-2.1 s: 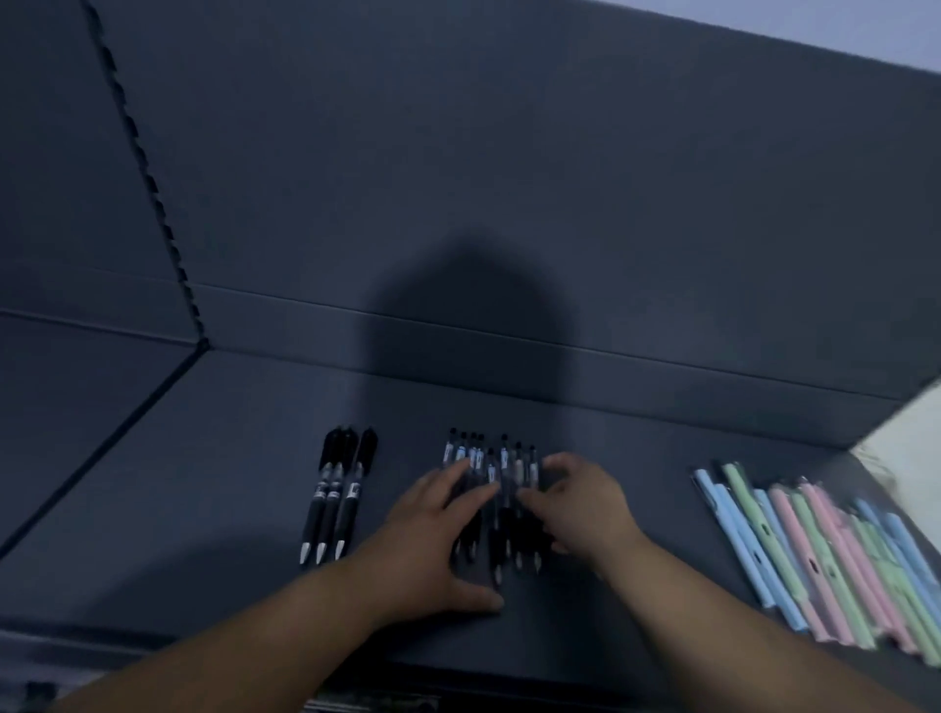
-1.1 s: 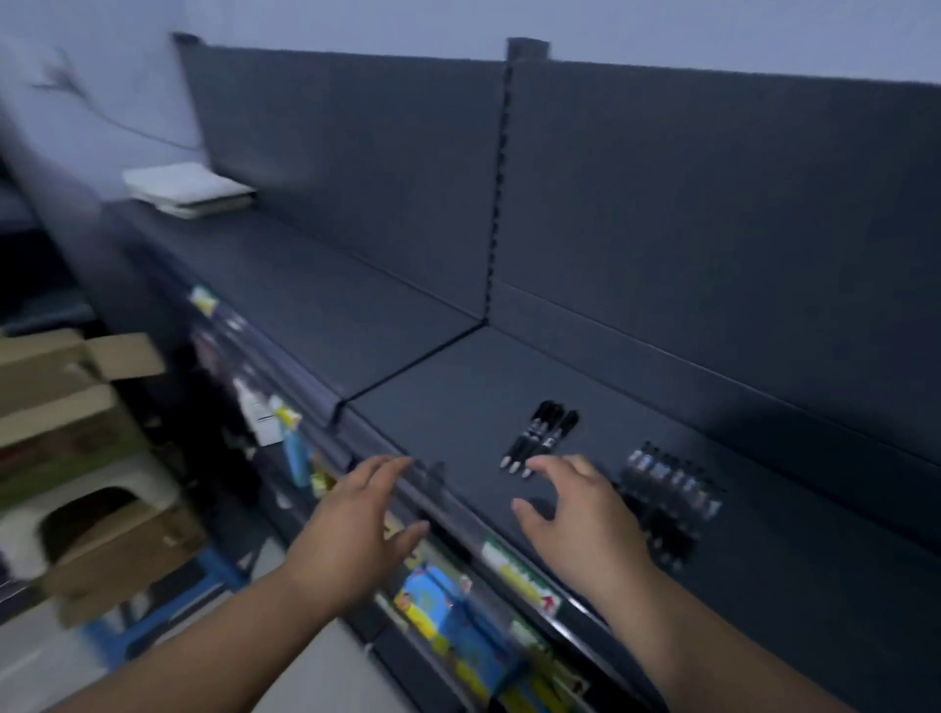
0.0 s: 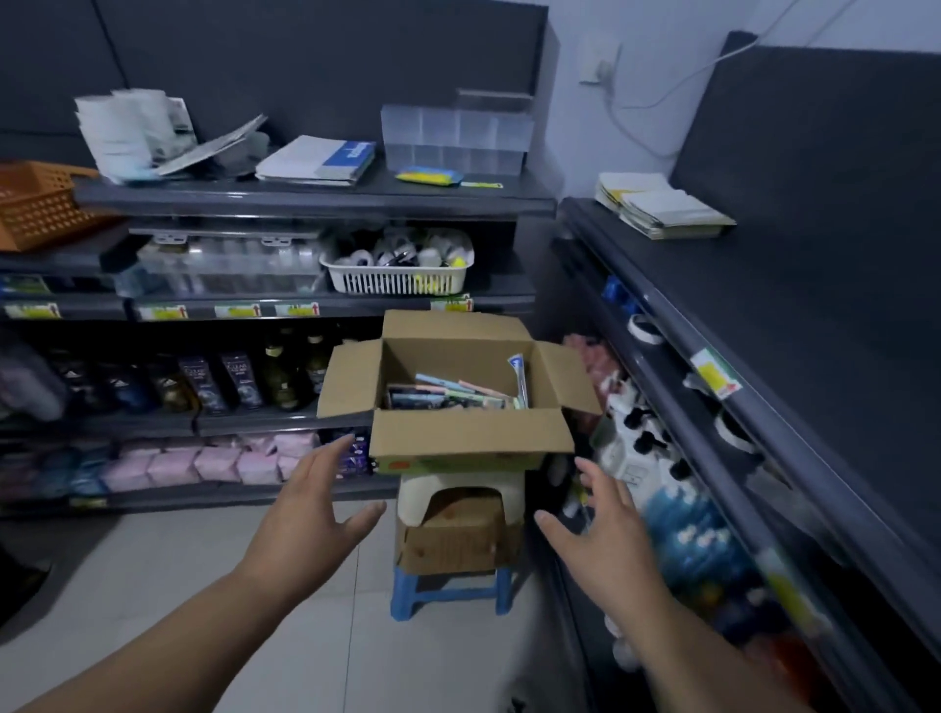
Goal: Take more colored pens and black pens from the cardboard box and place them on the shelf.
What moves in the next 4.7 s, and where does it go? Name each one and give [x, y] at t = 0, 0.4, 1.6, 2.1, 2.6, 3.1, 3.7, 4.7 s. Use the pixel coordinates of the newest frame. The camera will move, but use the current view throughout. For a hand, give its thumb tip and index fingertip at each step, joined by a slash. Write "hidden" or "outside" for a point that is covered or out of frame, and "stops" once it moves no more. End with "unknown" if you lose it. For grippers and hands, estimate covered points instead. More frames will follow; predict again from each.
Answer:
bunch of black and blue pens: hidden hidden hidden [426, 387] [428, 373] [427, 359] [545, 338] hidden
bunch of clear black-grip pens: hidden hidden hidden hidden [468, 382] [473, 362] [600, 367] hidden
light blue pen: hidden hidden hidden hidden hidden [428, 372] [541, 355] hidden
left hand: [383, 500]/[350, 426] [434, 384]/[406, 342] [444, 410]/[427, 408] [435, 395]/[418, 395] [439, 377]/[433, 384] [439, 360]/[436, 373] [555, 360]/[549, 354] unknown
right hand: [539, 507]/[576, 453] [536, 387]/[549, 356] [477, 401]/[497, 397] [449, 409]/[487, 400] [462, 385]/[488, 364] [465, 363]/[460, 365] [598, 346]/[589, 346] unknown

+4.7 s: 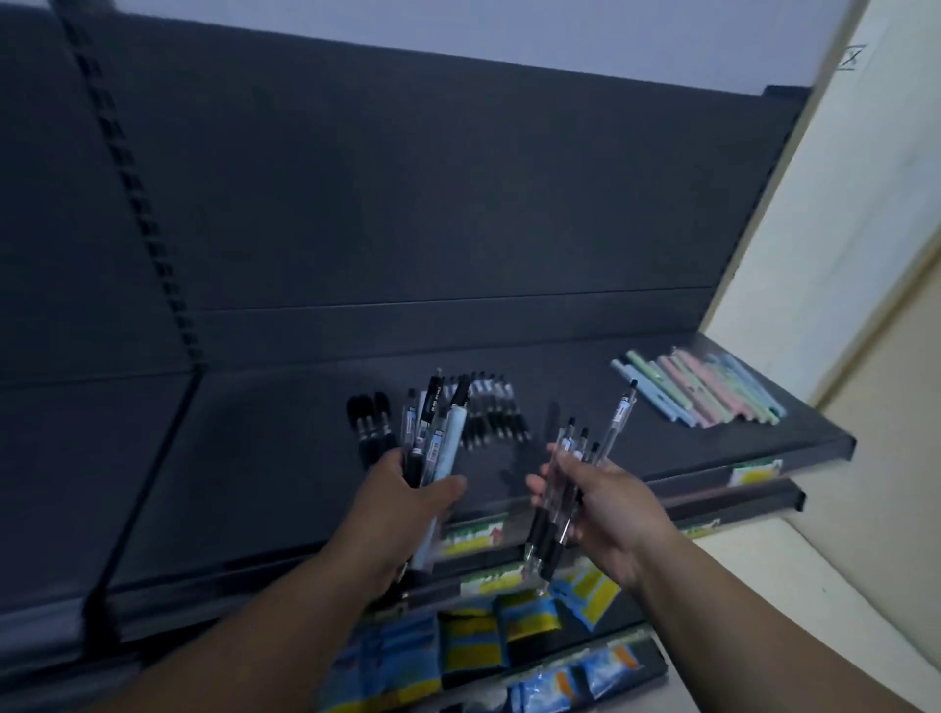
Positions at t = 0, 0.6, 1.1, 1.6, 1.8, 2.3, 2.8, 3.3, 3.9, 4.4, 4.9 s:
bunch of black and blue pens: [431, 445] [465, 373] [473, 384] [485, 380] [502, 378] [489, 383] [482, 383] [354, 391] [319, 420] [319, 414] [353, 388]
bunch of clear black-grip pens: [569, 492] [549, 392] [563, 364] [550, 399] hidden hidden hidden hidden hidden hidden hidden
light blue pen: [443, 470] [474, 392] [485, 402] [494, 398] [513, 406] [560, 416] [555, 410] [443, 413] [455, 429] [442, 432] [413, 424]
light blue pen: hidden hidden hidden hidden hidden [496, 380] [490, 385] [364, 388] [329, 424] [328, 417] [362, 413]
black pen with silver band: hidden hidden hidden hidden hidden [512, 376] [516, 376] [392, 391] [404, 434] [384, 438] [385, 436]
left hand: [462, 468]/[432, 449] [488, 393]/[468, 376] [498, 402]/[473, 389] [513, 386]/[482, 381] [528, 385]/[510, 376] [509, 393]/[511, 400] [506, 390]/[505, 390] [374, 405]/[371, 395] [327, 438]/[313, 441] [333, 425]/[321, 427] [353, 382]/[363, 393]
right hand: [554, 450]/[543, 455] [532, 373]/[530, 379] [547, 367]/[547, 369] [544, 389]/[542, 394] [520, 358]/[520, 375] [520, 349]/[527, 371] [507, 357]/[510, 367] [379, 369]/[400, 380] [383, 410]/[413, 412] [376, 406]/[396, 408] [357, 384]/[363, 388]

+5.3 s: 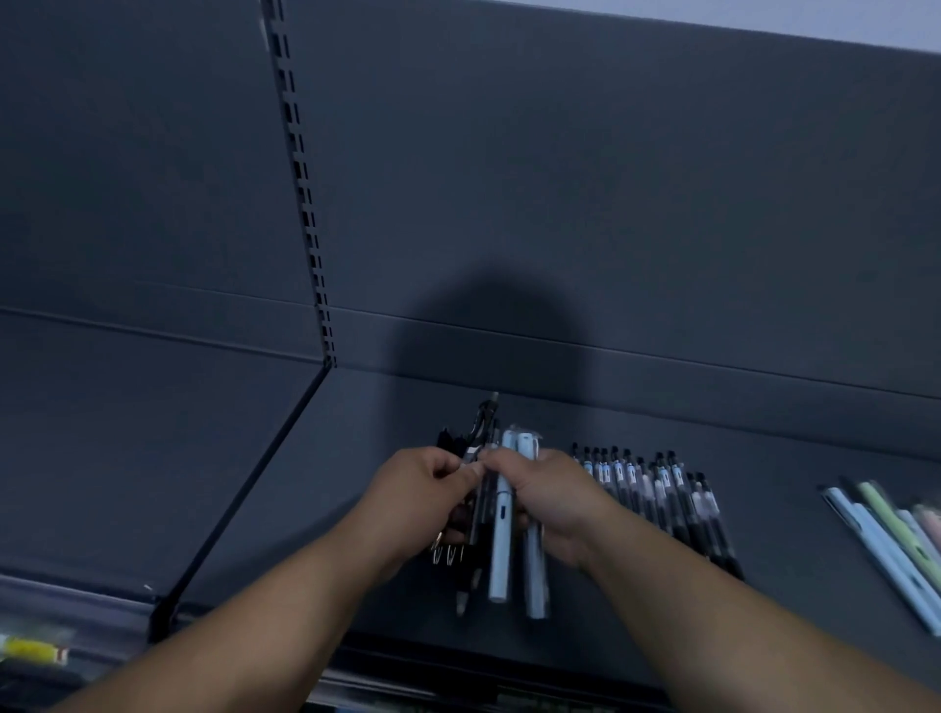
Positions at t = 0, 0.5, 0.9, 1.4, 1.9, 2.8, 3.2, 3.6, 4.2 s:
bunch of black and blue pens: [473, 468] [412, 498] hidden hidden hidden hidden hidden hidden hidden
light blue pen: [532, 526] [607, 520] [669, 531] [701, 544] [805, 577] hidden hidden hidden hidden
light blue pen: [503, 515] [572, 506] [632, 512] [655, 525] [762, 550] hidden hidden hidden hidden
left hand: [481, 462]/[482, 484] [425, 477]/[408, 455] [585, 516]/[575, 489] [605, 519]/[598, 486] [719, 513]/[715, 508] outside/[931, 533] outside/[928, 507] [923, 604]/[859, 531] unknown
right hand: [475, 454]/[479, 471] [545, 452]/[558, 471] [602, 461]/[608, 478] [641, 461]/[647, 482] [769, 459]/[736, 491] outside outside outside outside

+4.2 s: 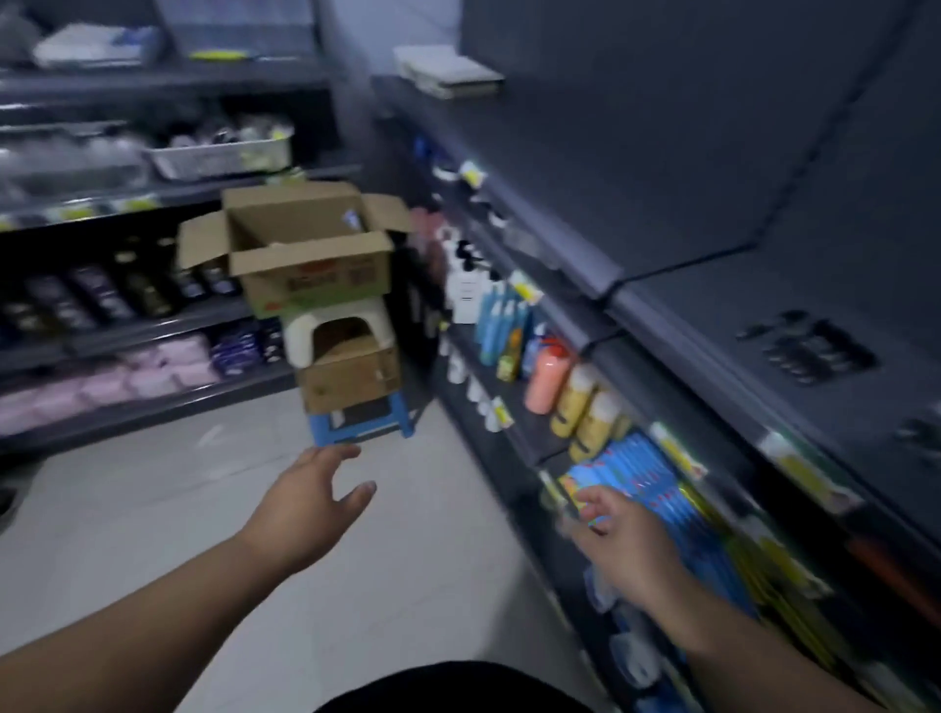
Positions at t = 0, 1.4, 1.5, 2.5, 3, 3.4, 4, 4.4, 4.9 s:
bunch of mostly black pens: hidden hidden hidden hidden hidden [280, 255] [299, 269] [290, 237] [299, 179]
bunch of green and pink pens: hidden hidden hidden hidden hidden hidden [341, 267] [340, 243] [340, 190]
pastel green pen: hidden hidden hidden hidden hidden hidden hidden [294, 237] [303, 181]
left hand: [374, 479]/[358, 444] [257, 230]/[247, 218] [261, 224]/[250, 213] [320, 271]/[286, 260] [307, 267]/[292, 261] [287, 257]/[279, 258] [305, 273]/[290, 276] [294, 247]/[286, 247] [305, 183]/[301, 191]
right hand: [565, 529]/[570, 507] [349, 228]/[353, 220] [341, 225]/[345, 218] [336, 248]/[344, 247] [341, 247]/[347, 256] [323, 260]/[334, 271] [329, 264]/[362, 259] [328, 246]/[331, 250] [331, 181]/[331, 188]

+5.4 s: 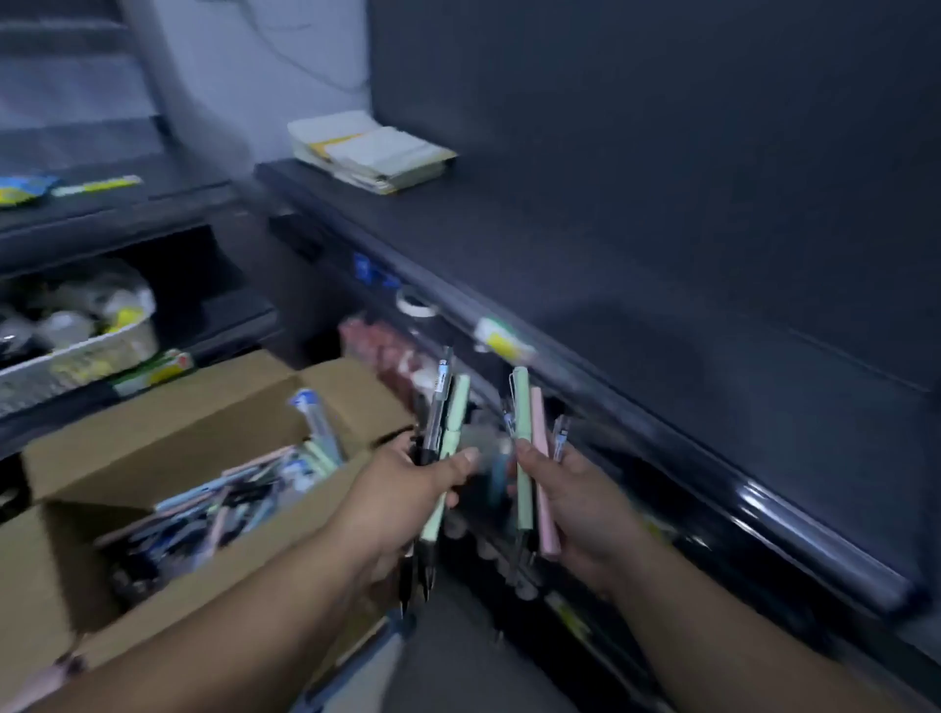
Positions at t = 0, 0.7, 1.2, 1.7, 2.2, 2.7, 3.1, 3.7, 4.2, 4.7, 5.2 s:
bunch of mostly black pens: [434, 470] outside outside outside outside outside outside outside outside outside outside
bunch of green and pink pens: [534, 460] hidden hidden outside outside outside outside outside outside outside hidden
pastel green pen: [447, 456] outside outside outside outside outside outside outside outside outside outside

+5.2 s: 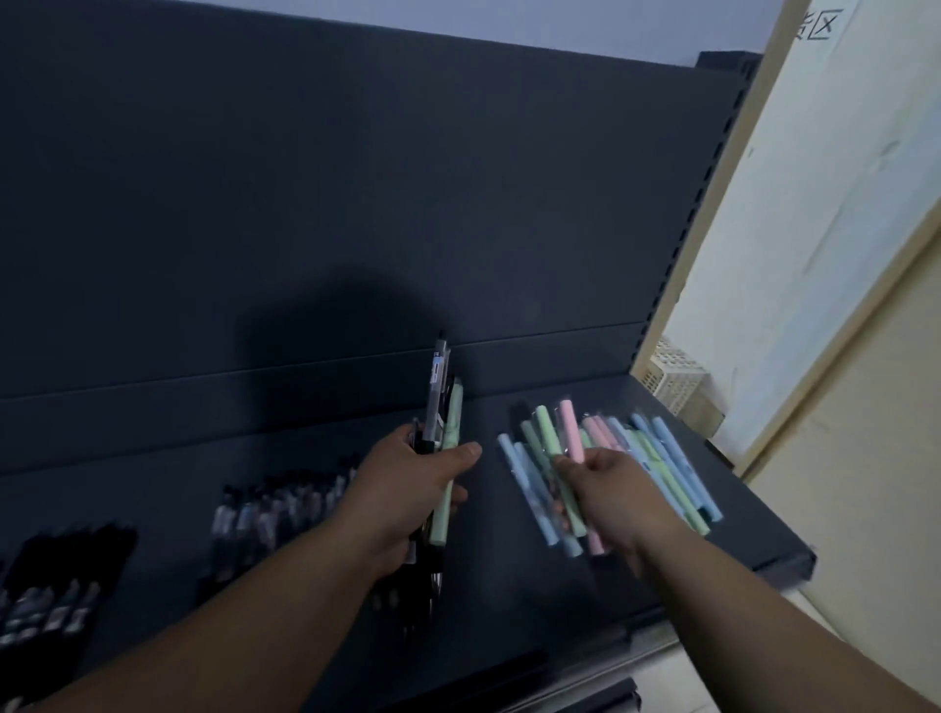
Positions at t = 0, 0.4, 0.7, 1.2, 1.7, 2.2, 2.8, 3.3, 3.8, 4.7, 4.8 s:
bunch of mostly black pens: [431, 473] [546, 482] [573, 488] [570, 490] [565, 494] [528, 493] [474, 457] [399, 454] [280, 470] outside outside
bunch of green and pink pens: [570, 473] [678, 460] [680, 464] [680, 471] hidden hidden [675, 463] [675, 463] [675, 463] hidden hidden
pastel green pen: [447, 463] [559, 468] [586, 476] [584, 471] [607, 462] [606, 480] [611, 465] [611, 465] [611, 465] hidden hidden
small bunch of black pens: hidden hidden hidden hidden hidden hidden [538, 492] [536, 444] [372, 501] [33, 605] [20, 604]
left hand: [477, 441]/[459, 443] [586, 446]/[565, 445] [612, 453]/[586, 448] [606, 444]/[585, 452] [603, 455]/[597, 467] [552, 434]/[547, 445] [464, 406]/[474, 408] [403, 421]/[425, 419] [334, 453]/[359, 452] outside outside
right hand: [559, 454]/[557, 478] [661, 443]/[670, 465] [676, 443]/[672, 436] [683, 431]/[696, 467] [615, 419]/[613, 442] [595, 417]/[600, 412] [542, 500]/[555, 521] [551, 453]/[538, 465] [374, 516]/[362, 537] outside outside

